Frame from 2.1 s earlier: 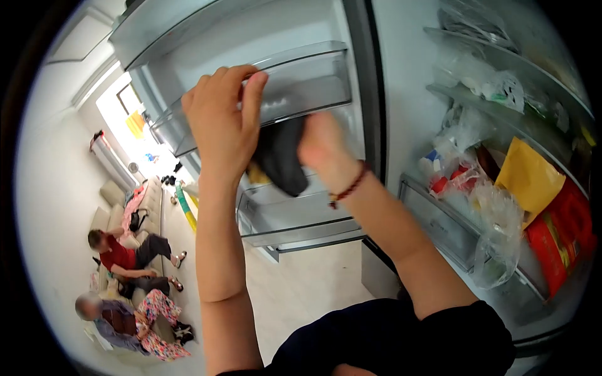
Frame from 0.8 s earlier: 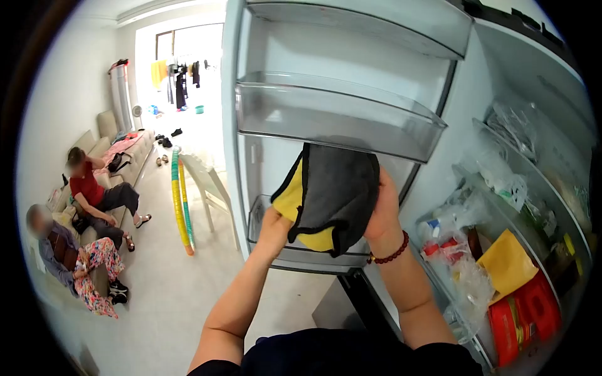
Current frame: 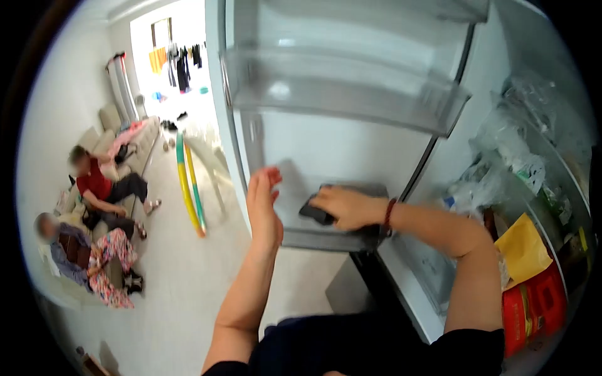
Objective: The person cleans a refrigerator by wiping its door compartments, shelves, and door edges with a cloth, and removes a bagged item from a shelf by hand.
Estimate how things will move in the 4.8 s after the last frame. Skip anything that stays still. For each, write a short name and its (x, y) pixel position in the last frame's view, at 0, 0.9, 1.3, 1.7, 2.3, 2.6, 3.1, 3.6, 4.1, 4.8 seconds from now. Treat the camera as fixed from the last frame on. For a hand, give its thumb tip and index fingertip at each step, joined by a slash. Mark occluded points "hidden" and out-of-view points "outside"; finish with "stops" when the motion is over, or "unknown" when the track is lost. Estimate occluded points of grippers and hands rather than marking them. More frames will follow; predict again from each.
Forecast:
yellow and gray cleaning cloth: (339, 207) (524, 29) outside outside outside outside outside hidden (272, 8) (302, 29)
left hand: (261, 175)/(272, 170) outside (332, 26)/(315, 33) outside outside outside outside outside (277, 14)/outside outside

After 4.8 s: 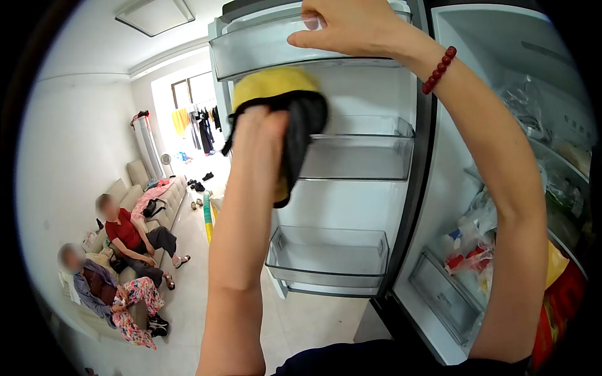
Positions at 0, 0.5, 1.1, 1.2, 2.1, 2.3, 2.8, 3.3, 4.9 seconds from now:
yellow and gray cleaning cloth: (284, 115) (286, 113) (326, 116) (370, 124) (301, 153) (299, 152) (298, 154) (269, 185) outside
left hand: (264, 67)/(279, 62) (260, 69)/(277, 60) (298, 63)/(319, 57) (344, 59)/(365, 58) (267, 99)/(282, 79) (265, 96)/(279, 74) (264, 99)/(279, 78) (242, 135)/(250, 108) (271, 68)/(235, 19)
right hand: (301, 36)/(323, 22) (304, 30)/(330, 22) (310, 31)/(335, 22) (310, 33)/(334, 23) (220, 18)/(269, 59) (221, 18)/(271, 58) (226, 16)/(274, 46) (236, 91)/(238, 99) (269, 2)/(275, 14)

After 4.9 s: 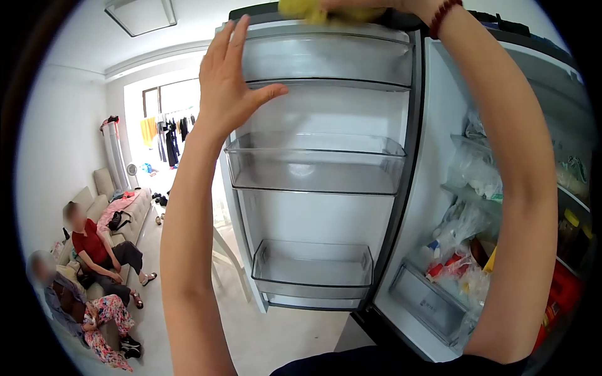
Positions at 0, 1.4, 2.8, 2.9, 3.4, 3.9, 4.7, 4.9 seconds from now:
yellow and gray cleaning cloth: (327, 11) (295, 65) (357, 51) (361, 26) (273, 64) (188, 155) (352, 108) (284, 111)
left hand: (279, 80)/(257, 22) (270, 86)/(265, 40) (273, 86)/(266, 37) (274, 87)/(266, 37) (223, 94)/(218, 67) (167, 126)/(184, 119) (338, 111)/(334, 107) (283, 103)/(291, 102)
right hand: (304, 11)/(301, 25) (270, 51)/(272, 63) (338, 25)/(343, 40) outside/(341, 3) outside/(250, 4) (300, 25)/(310, 15) (326, 34)/(346, 47) (324, 35)/(347, 48)

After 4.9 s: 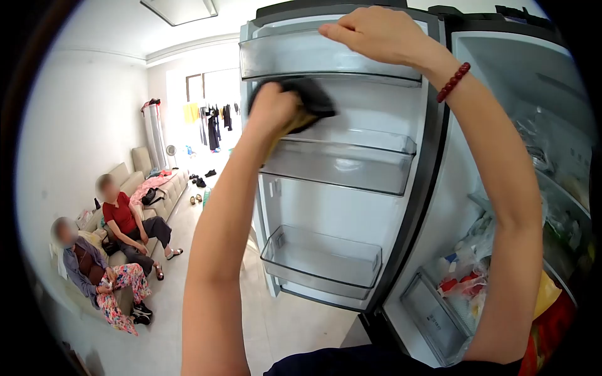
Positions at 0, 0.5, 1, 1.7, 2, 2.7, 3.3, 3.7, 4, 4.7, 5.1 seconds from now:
yellow and gray cleaning cloth: (299, 103) (412, 113) (300, 100) (281, 110) (200, 114) (238, 61) (237, 67) (236, 63) (180, 73) (299, 75) (411, 100)
left hand: (298, 96)/(308, 95) (406, 109)/(392, 111) (321, 98)/(315, 99) (277, 100)/(275, 102) (197, 114)/(187, 95) (242, 42)/(240, 24) (243, 43)/(248, 30) (221, 38)/(238, 24) (194, 44)/(201, 34) (310, 16)/(307, 24) (411, 41)/(400, 30)
right hand: (326, 28)/(357, 41) (318, 25)/(362, 47) (328, 21)/(358, 44) (333, 21)/(368, 44) (342, 20)/(376, 46) (341, 18)/(369, 42) (338, 23)/(366, 43) (335, 27)/(360, 43) (330, 32)/(358, 43) (403, 13)/(399, 38) (434, 9)/(402, 21)

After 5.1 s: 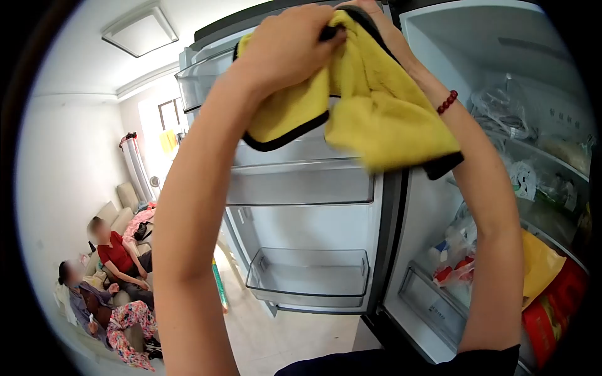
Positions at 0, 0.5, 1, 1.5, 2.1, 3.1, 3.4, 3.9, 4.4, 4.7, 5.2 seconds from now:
yellow and gray cleaning cloth: (353, 99) (175, 139) (181, 265) (219, 331) (269, 336) (267, 338) (275, 304) (316, 287) (323, 296) (302, 282) (334, 275)
left hand: (339, 35)/(328, 26) (159, 105)/(164, 98) (169, 257)/(173, 240) (239, 314)/(239, 301) (243, 328)/(250, 318) (216, 328)/(242, 308) (234, 331)/(248, 305) (274, 313)/(269, 294) (291, 292)/(282, 286) (282, 294)/(282, 284) (290, 293)/(281, 286)
right hand: outside/(328, 16) (348, 7)/(324, 29) (356, 24)/(338, 18) (282, 348)/(270, 330) (288, 334)/(283, 328) (272, 348)/(269, 341) (272, 325)/(272, 305) (331, 279)/(336, 271) (348, 286)/(338, 284) (306, 271)/(302, 267) (346, 265)/(341, 259)

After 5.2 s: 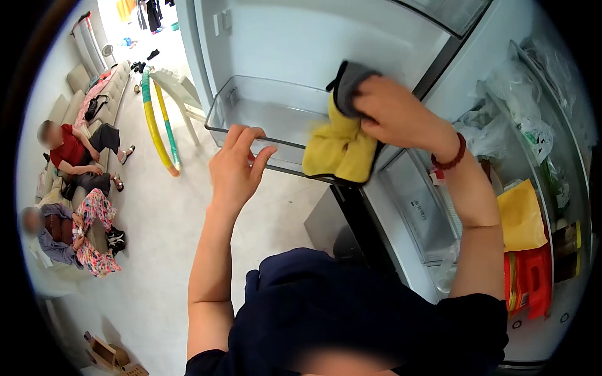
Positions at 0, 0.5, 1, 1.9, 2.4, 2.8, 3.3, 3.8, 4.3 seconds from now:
yellow and gray cleaning cloth: (344, 132) (328, 152) (270, 125) (318, 136) (262, 103) (298, 109) (290, 110) (222, 91) (213, 104)
right hand: (366, 121)/(359, 110) (339, 146)/(320, 142) (269, 128)/(260, 120) (349, 137)/(352, 128) (265, 91)/(264, 87) (314, 112)/(312, 108) (296, 112)/(293, 106) (232, 79)/(229, 66) (221, 94)/(223, 87)

